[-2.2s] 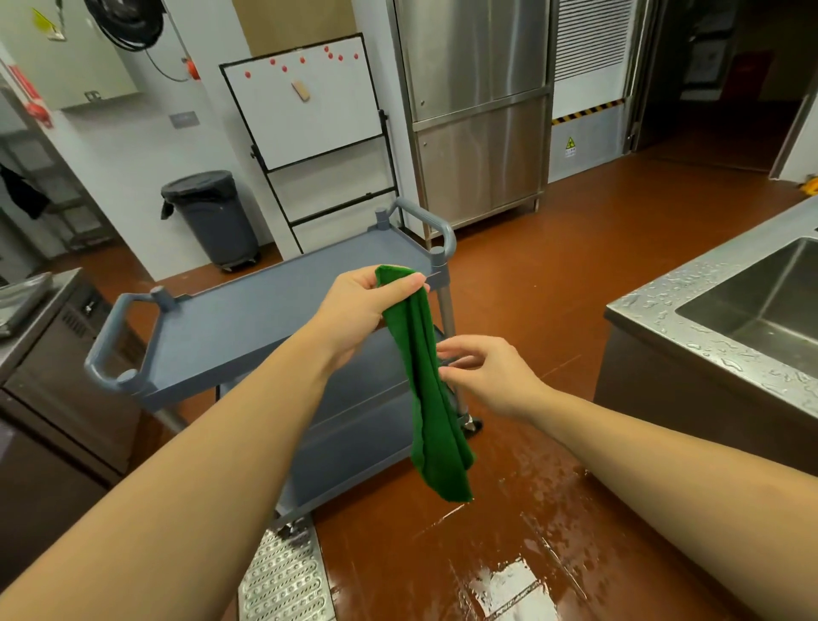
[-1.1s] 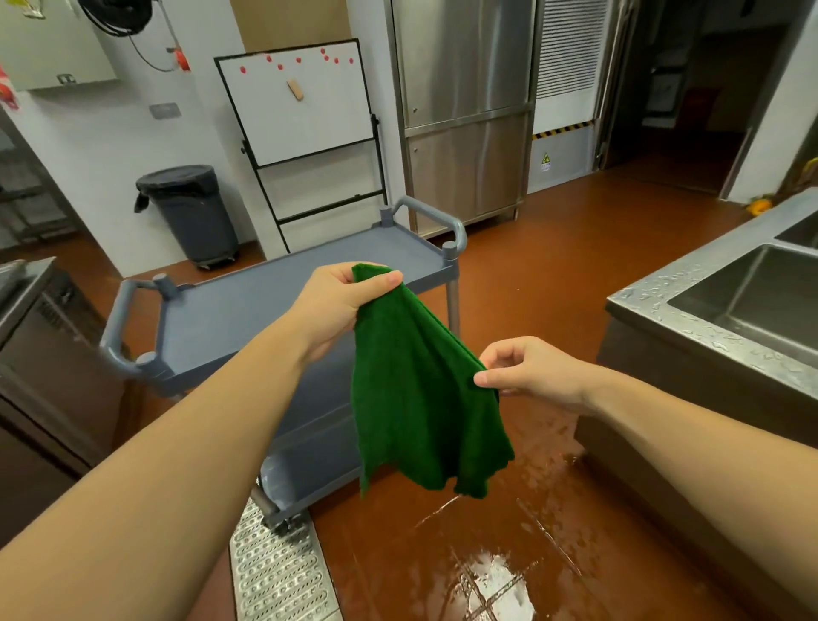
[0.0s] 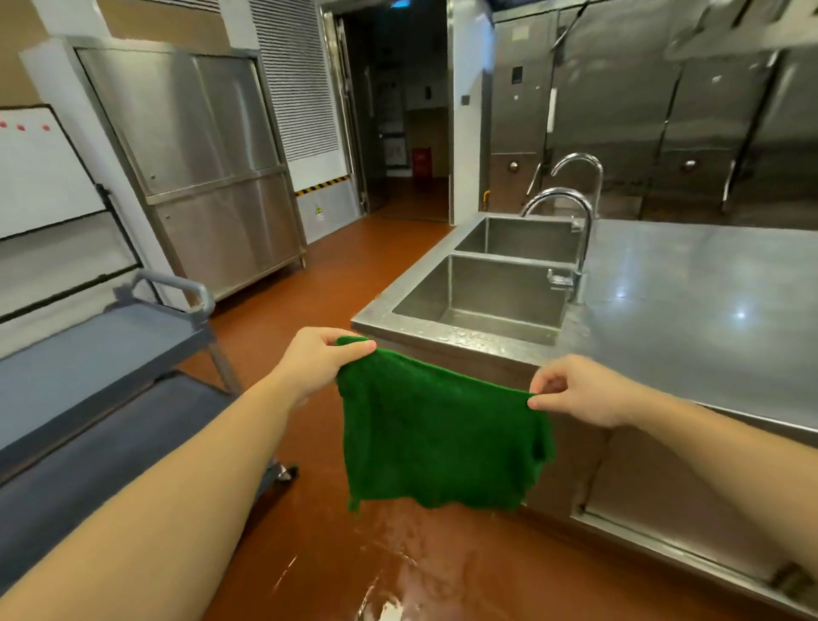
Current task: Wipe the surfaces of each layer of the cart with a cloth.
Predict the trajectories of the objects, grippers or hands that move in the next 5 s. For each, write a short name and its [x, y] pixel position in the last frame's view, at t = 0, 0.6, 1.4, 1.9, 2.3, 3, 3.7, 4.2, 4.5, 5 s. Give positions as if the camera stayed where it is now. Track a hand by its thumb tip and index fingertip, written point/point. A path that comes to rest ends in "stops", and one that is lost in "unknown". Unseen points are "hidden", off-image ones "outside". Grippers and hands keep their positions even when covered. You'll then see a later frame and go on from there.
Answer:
green cloth: [441, 435] [799, 466] [733, 359] [718, 367] [702, 389] [699, 392] [712, 387] [710, 389] [704, 399] [692, 410]
left hand: [375, 346]/[374, 347] [668, 366]/[661, 367] [670, 315]/[664, 318] [661, 309]/[656, 312] [652, 323]/[647, 325] [646, 328]/[641, 330] [653, 332]/[649, 332] [648, 329]/[642, 327] [669, 347]/[661, 346] [650, 356]/[646, 351]
right hand: [525, 403]/[532, 406] outside outside [778, 346]/[776, 352] [752, 385]/[749, 378] [762, 389]/[769, 390] [808, 359]/[805, 365] [800, 350]/[795, 354] [763, 376]/[760, 376] [757, 374]/[763, 367]

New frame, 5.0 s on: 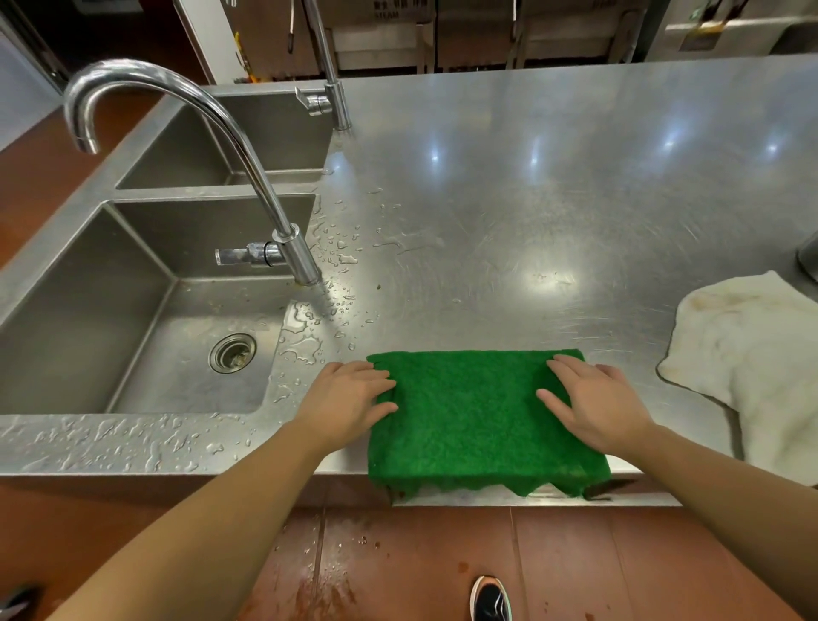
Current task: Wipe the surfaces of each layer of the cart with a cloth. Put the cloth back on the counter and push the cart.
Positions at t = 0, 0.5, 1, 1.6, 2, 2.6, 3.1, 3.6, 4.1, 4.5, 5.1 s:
left hand: [396, 401]/[397, 377] [380, 412]/[355, 418] [390, 392]/[385, 355] [324, 331]/[312, 295] [114, 412]/[108, 373] outside unknown
right hand: [540, 388]/[547, 356] [538, 387]/[549, 358] [535, 382]/[550, 357] [381, 299]/[405, 298] [187, 361]/[223, 342] outside unknown

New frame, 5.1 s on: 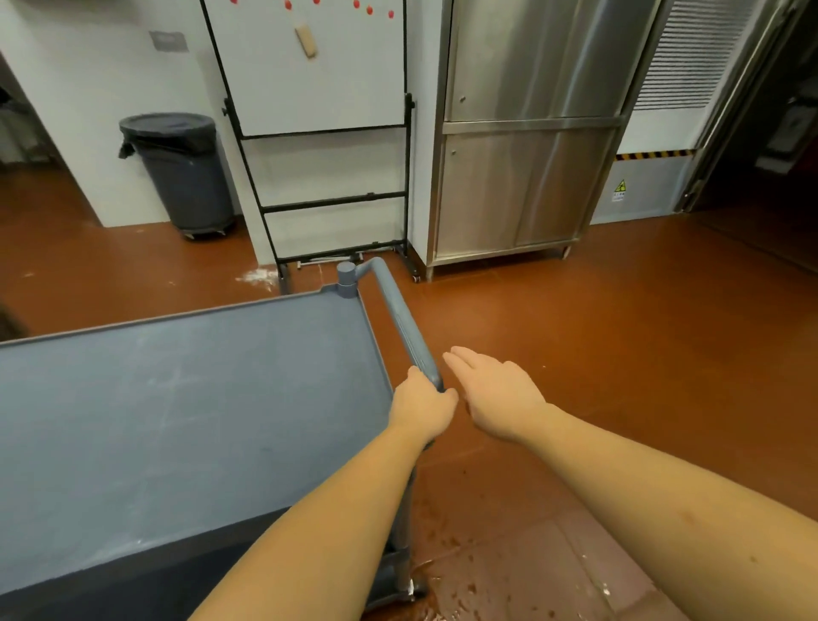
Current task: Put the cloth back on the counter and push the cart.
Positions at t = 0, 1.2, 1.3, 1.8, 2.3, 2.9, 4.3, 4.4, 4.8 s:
grey three-tier utility cart: [179, 435] [179, 452] [189, 456] [199, 448] [148, 481] [178, 584] outside outside outside
left hand: [448, 387]/[427, 378] [452, 397]/[414, 358] [459, 403]/[418, 362] [492, 465]/[451, 408] outside/[450, 577] outside unknown
right hand: [466, 386]/[444, 345] [430, 359]/[402, 336] [436, 366]/[407, 340] [473, 410]/[438, 376] [454, 539]/[432, 502] outside unknown

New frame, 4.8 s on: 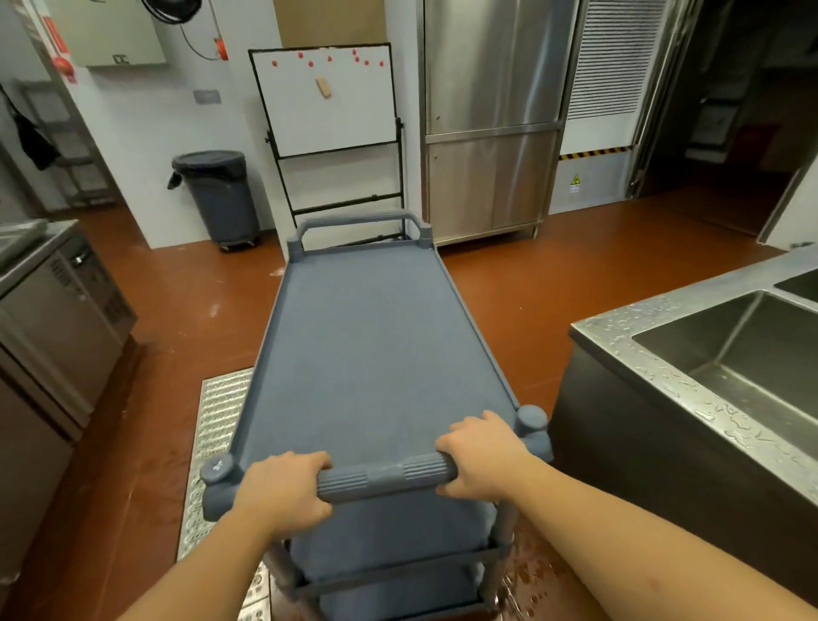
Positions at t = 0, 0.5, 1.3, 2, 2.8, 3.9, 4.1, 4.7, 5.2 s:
grey three-tier utility cart: [373, 359] [294, 371] [196, 560] outside hidden hidden hidden hidden outside
left hand: [328, 496]/[327, 473] [214, 505]/[215, 489] outside unknown
right hand: [436, 480]/[451, 460] [332, 492]/[344, 474] outside outside unknown

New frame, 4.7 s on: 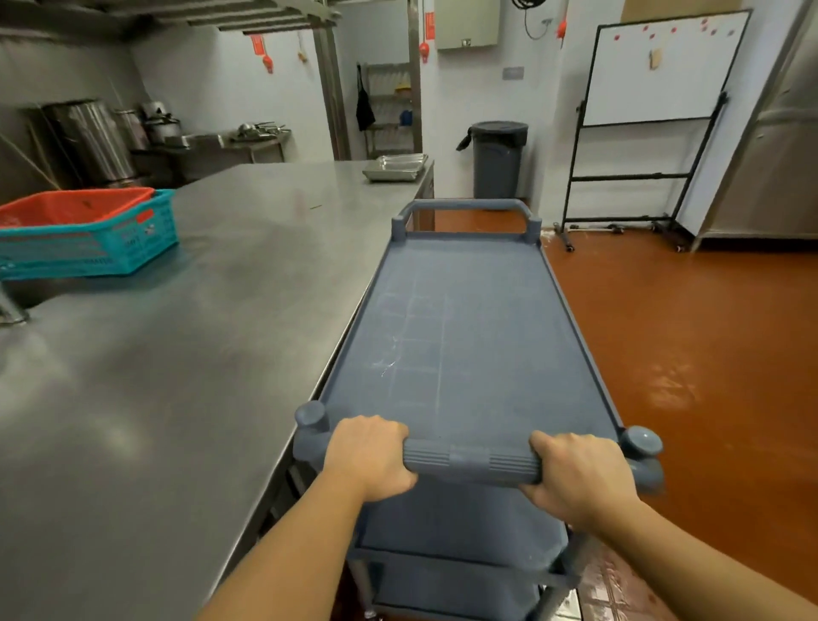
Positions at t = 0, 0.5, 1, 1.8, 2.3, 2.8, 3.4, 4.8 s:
grey three-tier utility cart: [469, 352] [455, 261] [451, 222] [467, 183] [466, 173] [468, 171] [464, 171] [455, 165]
left hand: [410, 469]/[397, 451] [418, 343]/[407, 337] [434, 285]/[426, 282] [446, 232]/[439, 231] [446, 215]/[440, 214] [455, 214]/[447, 211] [446, 212]/[440, 211] [454, 185]/[446, 184]
right hand: [514, 470]/[541, 457] [488, 346]/[507, 338] [492, 285]/[506, 279] [489, 233]/[499, 228] [492, 216]/[493, 215] [501, 215]/[501, 213] [492, 215]/[492, 215] [466, 209]/[474, 198]

